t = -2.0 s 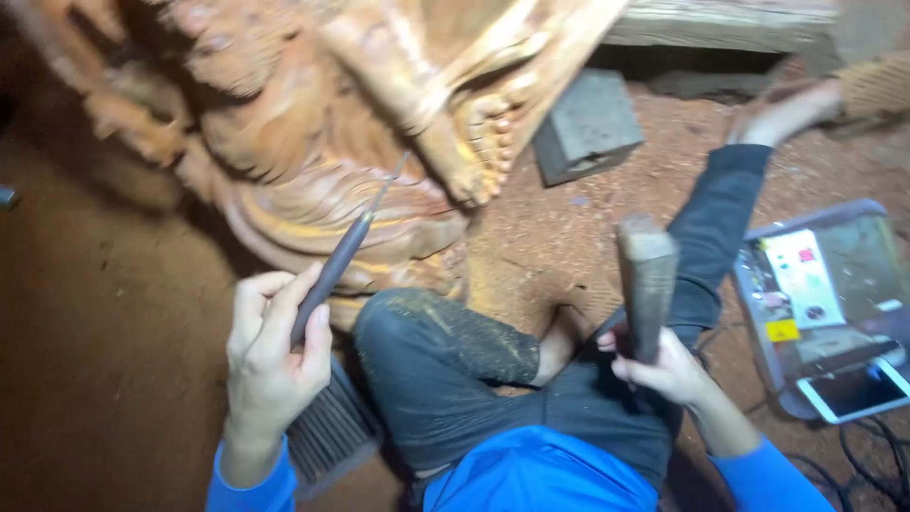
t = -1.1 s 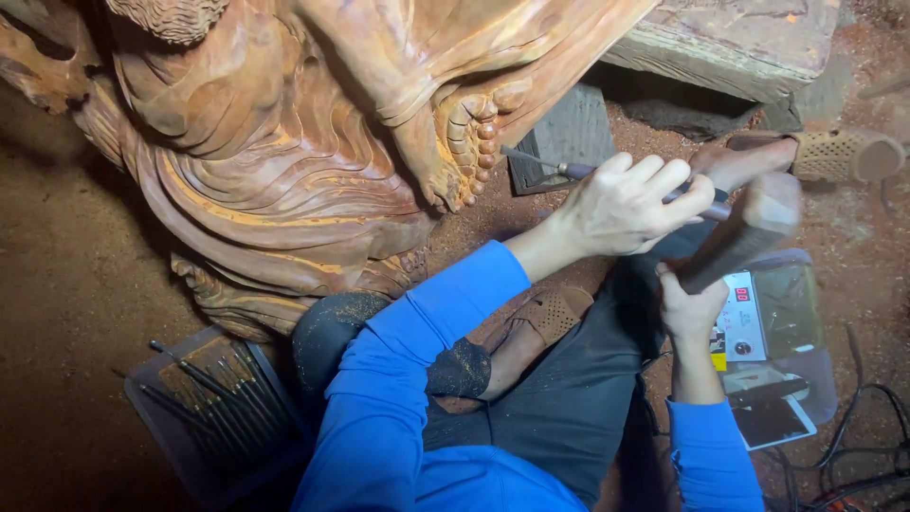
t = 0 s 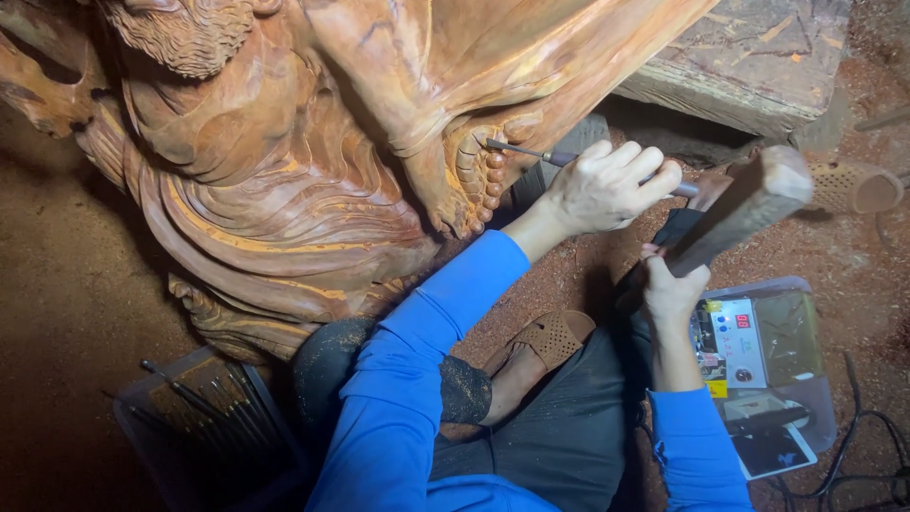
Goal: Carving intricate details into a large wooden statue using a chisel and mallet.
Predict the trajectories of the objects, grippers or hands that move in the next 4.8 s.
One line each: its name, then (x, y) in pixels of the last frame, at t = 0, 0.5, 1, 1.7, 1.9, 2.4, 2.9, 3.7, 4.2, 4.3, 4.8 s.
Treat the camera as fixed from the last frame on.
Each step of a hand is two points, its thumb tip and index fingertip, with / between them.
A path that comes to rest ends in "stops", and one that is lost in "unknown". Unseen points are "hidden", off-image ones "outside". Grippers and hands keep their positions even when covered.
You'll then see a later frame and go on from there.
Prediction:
dark-handled carving chisel: (591, 166) (577, 192) (556, 206) (544, 246) (548, 242) (555, 233) (565, 198) (528, 195) (510, 198) (511, 196) (491, 219)
wooden club mallet: (718, 230) (739, 283) (694, 286) (688, 274) (722, 281) (699, 315) (720, 315) (668, 281) (689, 268) (743, 307) (630, 273)
left hand: (676, 194)/(664, 171) (647, 238)/(648, 208) (631, 233)/(605, 233) (616, 251)/(580, 261) (650, 305)/(623, 300) (643, 278)/(614, 271) (641, 227)/(623, 227) (611, 225)/(584, 226) (589, 221)/(563, 220) (581, 215)/(561, 218) (547, 230)/(521, 238)
right hand: (642, 250)/(647, 255) (657, 256)/(664, 272) (657, 262)/(663, 274) (673, 294)/(683, 284) (659, 296)/(665, 308) (632, 311)/(634, 323) (630, 303)/(635, 329) (635, 291)/(642, 304) (658, 294)/(670, 284) (654, 290)/(667, 284) (632, 306)/(651, 313)

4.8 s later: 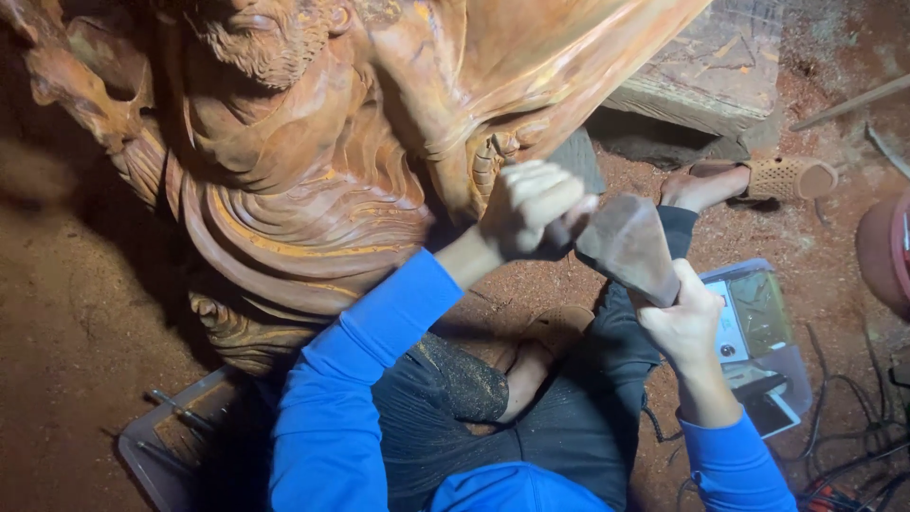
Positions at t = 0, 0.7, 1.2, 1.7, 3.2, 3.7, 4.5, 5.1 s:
dark-handled carving chisel: (540, 202) (472, 147) (461, 149) (427, 156) hidden (477, 194) (519, 221) (541, 214)
wooden club mallet: (636, 256) (586, 325) (582, 315) (584, 204) (667, 127) (652, 169) (589, 314) (566, 329)
left hand: (594, 205)/(565, 217) (471, 138)/(443, 139) (459, 141)/(435, 143) (453, 140)/(428, 141) (490, 134)/(467, 157) (502, 189)/(496, 166) (542, 228)/(538, 218) (569, 212)/(557, 202)
right hand: (641, 285)/(659, 289) (568, 363)/(579, 356) (565, 355)/(575, 348) (606, 246)/(614, 194) (696, 134)/(703, 127) (694, 236)/(708, 193) (581, 350)/(597, 328) (568, 337)/(583, 325)

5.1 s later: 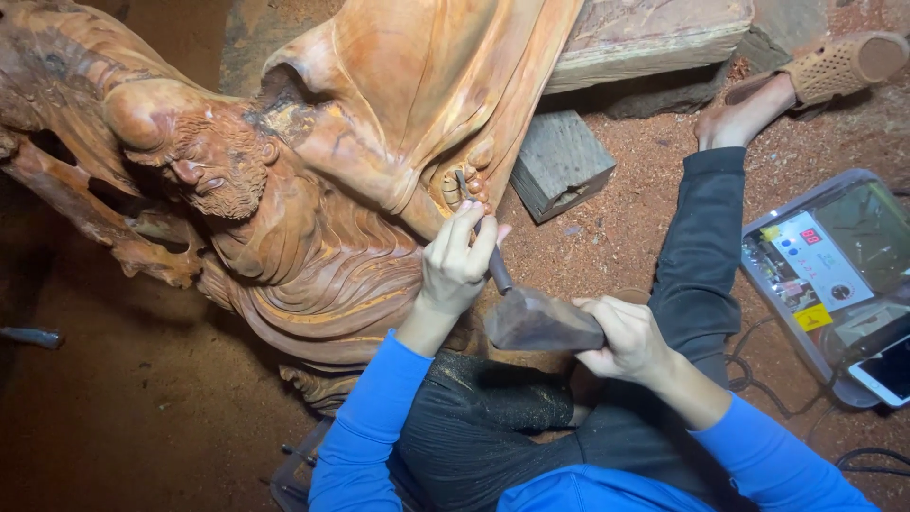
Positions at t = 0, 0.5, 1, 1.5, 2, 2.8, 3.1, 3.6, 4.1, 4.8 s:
dark-handled carving chisel: (482, 233) (490, 224) (482, 230) (482, 208) (485, 203) (501, 217) (508, 211) (488, 209) (454, 209) (413, 221)
wooden club mallet: (562, 326) (604, 296) (651, 320) (693, 317) (641, 255) (732, 272) (672, 269) (677, 254) (650, 232) (632, 196)
left hand: (508, 222)/(493, 218) (554, 222)/(527, 244) (548, 240)/(516, 260) (541, 188)/(524, 222) (540, 177)/(525, 212) (566, 208)/(541, 230) (585, 198)/(552, 224) (546, 197)/(530, 223) (491, 192)/(493, 224) (427, 186)/(436, 223)
right hand: (566, 333)/(577, 318) (605, 325)/(627, 312) (620, 328)/(633, 320) (617, 298)/(633, 314) (615, 289)/(631, 292) (647, 296)/(663, 289) (637, 290)/(661, 279) (643, 271)/(657, 272) (650, 267)/(670, 259) (661, 254)/(698, 207)

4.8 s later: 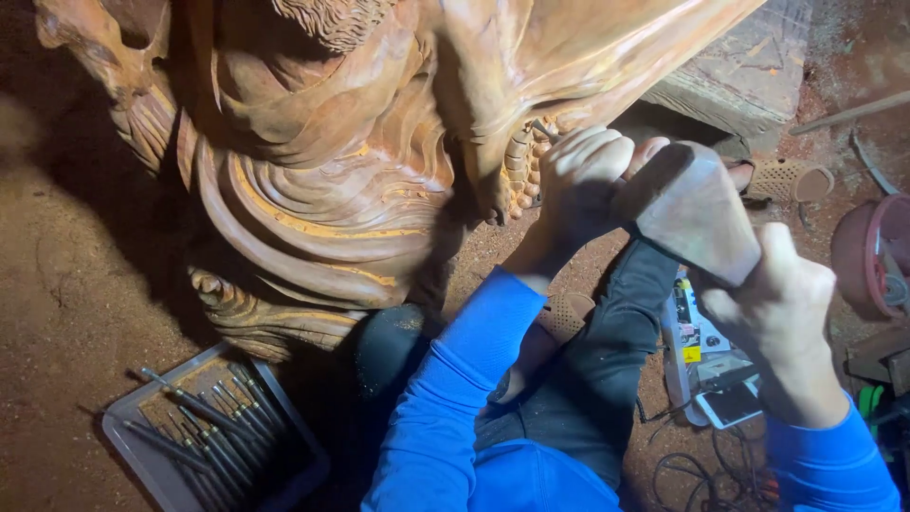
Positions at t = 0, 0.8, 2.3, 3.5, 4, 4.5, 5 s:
dark-handled carving chisel: (583, 171) (680, 191) (659, 178) (633, 188) (631, 142) (642, 148) (648, 176)
wooden club mallet: (697, 225) (782, 229) (788, 220) (731, 254) (761, 191) (746, 183) (746, 212)
left hand: (652, 140)/(607, 184) (761, 185)/(751, 182) (750, 162)/(703, 184) (699, 200)/(683, 203) (691, 150)/(688, 140) (697, 151)/(701, 145) (698, 187)/(696, 188)
right hand: (702, 286)/(755, 257) (737, 254)/(743, 239) (731, 221)/(755, 223) (673, 270)/(685, 261) (697, 205)/(709, 203) (698, 214)/(706, 198) (704, 239)/(713, 221)

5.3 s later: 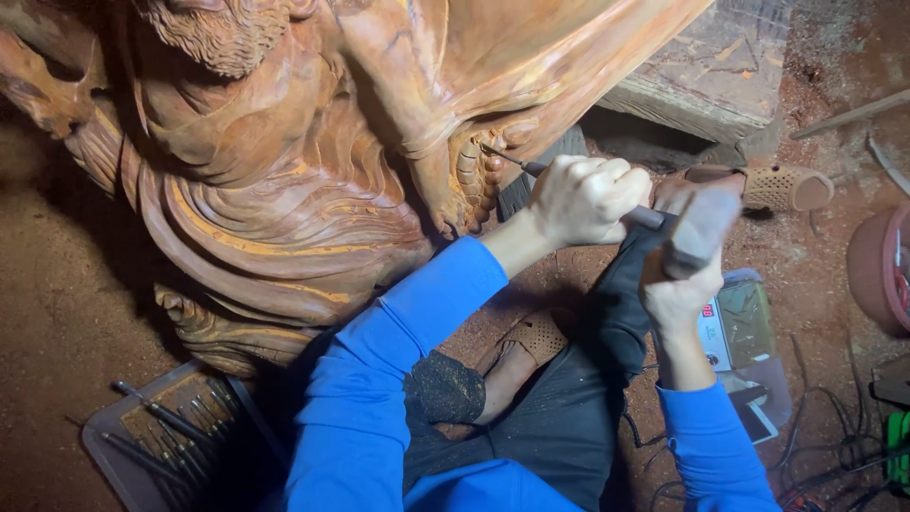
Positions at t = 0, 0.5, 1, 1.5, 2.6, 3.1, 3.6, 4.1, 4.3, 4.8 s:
dark-handled carving chisel: (573, 185) (551, 185) (579, 179) (536, 168) (437, 127) (446, 119) (441, 114) (441, 120) hidden hidden
wooden club mallet: (697, 239) (688, 237) (762, 256) (691, 200) (581, 326) (615, 286) (618, 265) (591, 215) (585, 186) (620, 223)
left hand: (631, 190)/(628, 196) (620, 186)/(598, 197) (647, 197)/(634, 181) (587, 162)/(561, 177) (449, 104)/(408, 83) (474, 104)/(427, 90) (462, 111)/(433, 93) (465, 121)/(443, 111) (442, 135)/(434, 150) (489, 165)/(482, 165)
right hand: (664, 250)/(673, 233) (668, 250)/(685, 248) (697, 264)/(714, 245) (697, 233)/(734, 170) (568, 367)/(581, 354) (592, 329)/(608, 311) (610, 318)/(625, 293) (630, 289)/(638, 249) (637, 252)/(652, 183) (714, 269)/(640, 196)

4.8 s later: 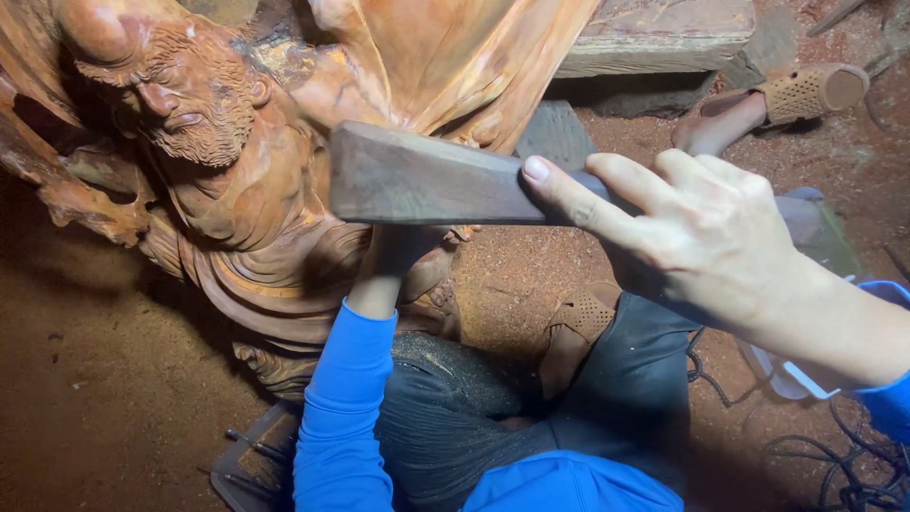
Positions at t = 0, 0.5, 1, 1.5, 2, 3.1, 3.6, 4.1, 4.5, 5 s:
dark-handled carving chisel: hidden hidden (505, 306) (487, 246) (480, 244) (495, 239) (485, 235) (483, 233) (476, 231) (447, 225)
wooden club mallet: (533, 192) (554, 191) (631, 264) (584, 336) (566, 328) (593, 347) (590, 360) (573, 316) (570, 328) (505, 361)
left hand: (441, 174)/(435, 175) (469, 183)/(460, 170) (537, 303)/(528, 307) (526, 270)/(503, 266) (510, 270)/(496, 265) (535, 264)/(518, 262) (524, 259)/(504, 259) (516, 252)/(502, 255) (509, 245)/(493, 249) (459, 231)/(457, 223)
right hand: (637, 207)/(535, 165) (645, 212)/(557, 164) (615, 309)/(628, 303) (583, 355)/(593, 348) (576, 289)/(587, 288) (586, 295)/(605, 306) (577, 307)/(600, 319) (585, 276)/(607, 291) (589, 295)/(608, 308) (545, 369)/(568, 347)

